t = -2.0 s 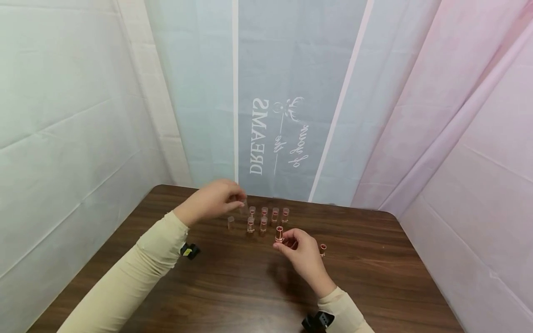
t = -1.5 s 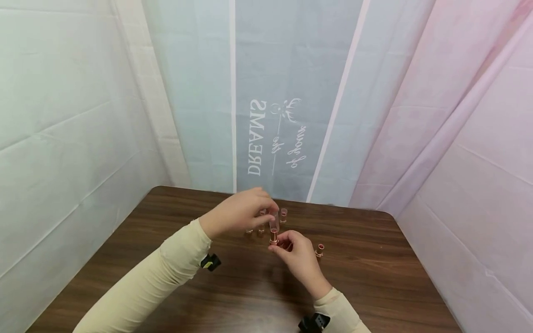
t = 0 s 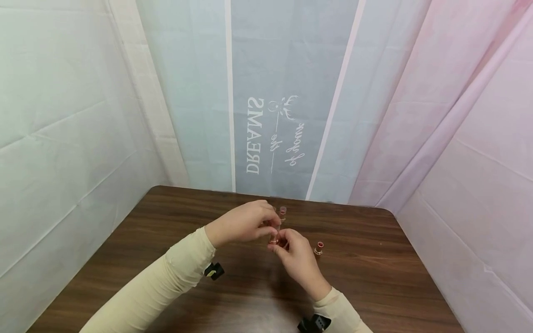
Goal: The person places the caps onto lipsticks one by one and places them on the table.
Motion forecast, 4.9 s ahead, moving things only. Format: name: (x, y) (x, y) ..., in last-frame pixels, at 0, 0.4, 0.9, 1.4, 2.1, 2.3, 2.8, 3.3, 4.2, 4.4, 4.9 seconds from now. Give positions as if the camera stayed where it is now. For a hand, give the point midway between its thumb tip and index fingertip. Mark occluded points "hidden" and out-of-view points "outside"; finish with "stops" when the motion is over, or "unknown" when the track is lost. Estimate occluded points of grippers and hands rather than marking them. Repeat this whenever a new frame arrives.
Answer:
rose gold lipstick: (274, 240) (272, 239) (277, 235) (282, 233) (272, 225) stops
clear lipstick cap: (274, 234) (272, 234) (278, 228) (284, 229) (273, 220) stops
left hand: (282, 233) (277, 232) (253, 234) (245, 232) (237, 227) (236, 226) (234, 225) (233, 224) (233, 226) (232, 225) (232, 220)
right hand: (275, 247) (272, 247) (277, 243) (280, 237) (274, 232) (274, 232) (273, 234) (277, 226) (295, 235) (298, 233) (308, 229)

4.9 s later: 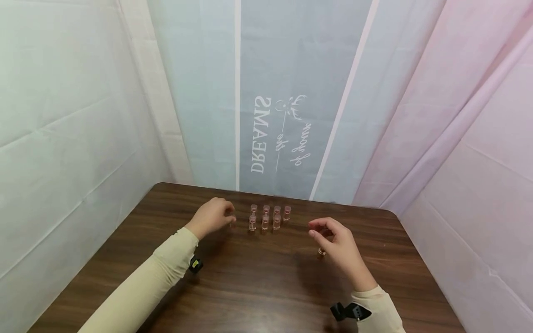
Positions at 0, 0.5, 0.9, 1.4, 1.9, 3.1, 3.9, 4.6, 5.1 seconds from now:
rose gold lipstick: (322, 252) (322, 252) (322, 252) (322, 252) (324, 250) (318, 223) (285, 237) stops
clear lipstick cap: hidden hidden hidden hidden hidden (219, 215) (255, 217) (280, 226) (283, 229)
left hand: (237, 219) (235, 221) (235, 222) (236, 222) (236, 223) (230, 221) (264, 220) (284, 224) (288, 226)
right hand: (315, 230) (323, 230) (330, 229) (338, 248) (330, 261) (318, 234) (287, 248) stops

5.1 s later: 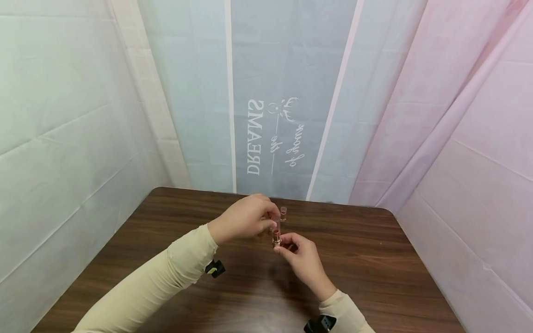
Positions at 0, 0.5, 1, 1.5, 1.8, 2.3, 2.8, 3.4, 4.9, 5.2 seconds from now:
rose gold lipstick: (277, 239) (278, 238) (279, 237) (279, 237) (279, 237) (277, 240) (280, 239) (287, 229) (286, 218) (286, 219)
clear lipstick cap: (276, 228) (278, 230) (278, 229) (279, 230) (279, 230) (278, 232) (280, 232) (288, 222) (287, 212) (288, 213)
left hand: (280, 224) (282, 226) (282, 226) (284, 226) (284, 227) (283, 231) (276, 229) (253, 231) (239, 248) (240, 252)
right hand: (279, 248) (280, 247) (279, 245) (280, 245) (280, 244) (278, 247) (282, 248) (289, 238) (288, 224) (289, 225)

